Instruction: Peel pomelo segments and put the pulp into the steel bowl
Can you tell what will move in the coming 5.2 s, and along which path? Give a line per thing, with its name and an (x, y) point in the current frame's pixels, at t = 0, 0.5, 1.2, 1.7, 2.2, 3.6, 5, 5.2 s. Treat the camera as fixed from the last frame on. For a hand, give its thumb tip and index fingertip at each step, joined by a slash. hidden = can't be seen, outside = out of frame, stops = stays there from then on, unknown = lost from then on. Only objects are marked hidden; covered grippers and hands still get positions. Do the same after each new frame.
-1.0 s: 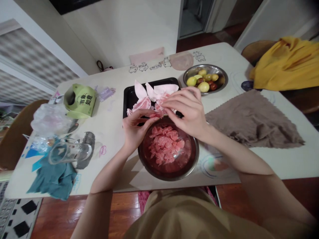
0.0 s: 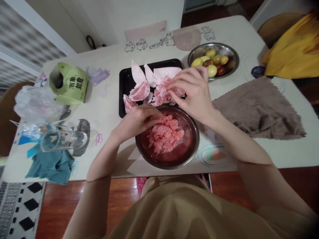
pomelo chunk with white pith: (129, 104) (129, 107) (131, 105) (152, 109) (149, 102) (151, 127) (133, 94) (142, 105)
single pink pomelo segment: hidden hidden hidden hidden hidden (161, 120) (188, 68) (173, 81)
left hand: (159, 120)/(165, 120) (132, 99)/(131, 94) (137, 114)/(130, 88) (159, 112)/(161, 83) (157, 110)/(153, 94) (166, 126)/(163, 104) (138, 94)/(136, 91) (143, 104)/(141, 100)
right hand: (169, 91)/(166, 92) (169, 92)/(166, 92) (169, 93)/(165, 95) (154, 107)/(154, 87) (163, 109)/(152, 88) (170, 122)/(157, 114) (191, 71)/(186, 68) (174, 85)/(167, 81)

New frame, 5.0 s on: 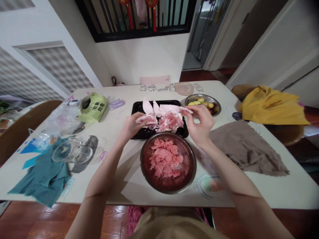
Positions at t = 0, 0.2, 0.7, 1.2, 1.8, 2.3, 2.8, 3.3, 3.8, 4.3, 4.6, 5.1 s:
pomelo chunk with white pith: (145, 120) (149, 129) (144, 127) (138, 125) stops
single pink pomelo segment: (186, 110) (176, 116) (160, 120) (163, 109) (163, 112) (166, 114) (166, 114) (166, 114) (165, 114) (165, 115) (165, 116) (166, 118)
left hand: (148, 121)/(147, 118) (149, 128)/(148, 125) (161, 128)/(161, 118) (164, 112)/(166, 107) (166, 115)/(162, 113) (164, 119)/(166, 114) (165, 120)/(166, 114) (164, 120)/(167, 114) (164, 120)/(167, 114) (163, 120)/(165, 119) (162, 120)/(165, 119) (162, 118)/(162, 118)
right hand: (187, 112)/(185, 110) (176, 118)/(172, 115) (169, 121)/(163, 115) (171, 112)/(168, 110) (169, 119)/(166, 113) (168, 119)/(167, 119) (168, 121)/(165, 120) (168, 122)/(164, 120) (167, 123)/(164, 120) (167, 124)/(163, 122) (168, 121)/(166, 120) (171, 117)/(168, 116)

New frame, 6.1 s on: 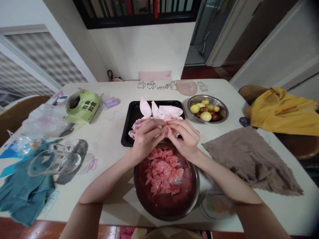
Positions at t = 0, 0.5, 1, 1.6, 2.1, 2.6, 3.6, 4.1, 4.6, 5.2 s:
single pink pomelo segment: (166, 129) (167, 127) (160, 129) (161, 130) (163, 132) (162, 130) (154, 127) (161, 121) (162, 124) (162, 124)
left hand: (166, 132)/(169, 130) (165, 131)/(166, 127) (166, 129)/(165, 121) (169, 134)/(166, 118) (162, 130)/(165, 117) (169, 134)/(166, 118) (162, 127)/(165, 124) (159, 122)/(159, 117) (163, 125)/(161, 121) (161, 123)/(161, 119)
right hand: (170, 129)/(166, 128) (171, 133)/(167, 130) (167, 134)/(162, 129) (169, 132)/(164, 130) (176, 130)/(167, 130) (173, 130)/(168, 129) (188, 117)/(183, 117) (174, 123)/(166, 122) (167, 126)/(166, 127) (167, 127)/(166, 129)

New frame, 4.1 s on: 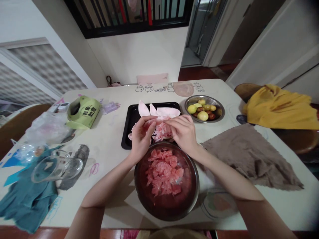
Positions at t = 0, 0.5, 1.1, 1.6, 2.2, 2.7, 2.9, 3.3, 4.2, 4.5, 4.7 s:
left hand: (156, 124)/(157, 119) (160, 126)/(159, 123) (159, 125)/(158, 121) (160, 126)/(158, 123) (159, 124)/(157, 123) (157, 127)/(159, 126) (157, 126)/(157, 125) stops
right hand: (171, 124)/(163, 123) (164, 128)/(163, 128) (164, 128)/(164, 130) (168, 126)/(164, 127) (164, 126)/(163, 127) (166, 127)/(164, 129) stops

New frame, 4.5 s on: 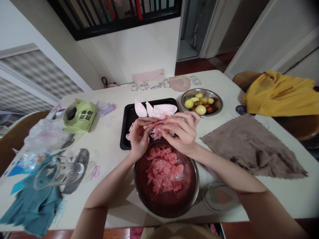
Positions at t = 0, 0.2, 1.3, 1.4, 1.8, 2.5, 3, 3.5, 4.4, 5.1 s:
single pink pomelo segment: (155, 124) (155, 124) (155, 124) (155, 124) (149, 121) (158, 122) (159, 124) (158, 126) (159, 134) (158, 139)
left hand: (153, 126)/(150, 126) (152, 126)/(151, 126) (154, 126)/(152, 126) (155, 127)/(153, 127) (150, 122)/(147, 122) (157, 131)/(153, 132) (162, 132)/(156, 118) (160, 129)/(160, 121) (154, 132)/(161, 124) (155, 133)/(158, 128)
right hand: (162, 126)/(162, 128) (162, 125)/(160, 127) (161, 124)/(160, 123) (161, 124)/(160, 124) (164, 122)/(160, 124) (165, 118)/(165, 120) (165, 121)/(163, 123) (162, 123)/(163, 124) (163, 127)/(161, 128) (160, 133)/(158, 134)

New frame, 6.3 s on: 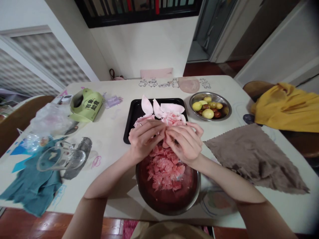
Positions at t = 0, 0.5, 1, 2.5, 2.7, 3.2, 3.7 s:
single pink pomelo segment: (165, 139) (168, 135) (169, 137) (168, 135) (167, 134) (167, 130) (166, 128)
left hand: (165, 131)/(169, 128) (166, 132)/(172, 128) (163, 132)/(171, 127) (168, 129)/(168, 122) (166, 127)/(167, 123) (165, 129)/(167, 126) (161, 123)/(161, 124)
right hand: (169, 132)/(168, 133) (174, 128)/(173, 129) (173, 129)/(171, 129) (173, 130)/(170, 129) (171, 130)/(168, 129) (171, 127)/(168, 127) (175, 123)/(174, 126)

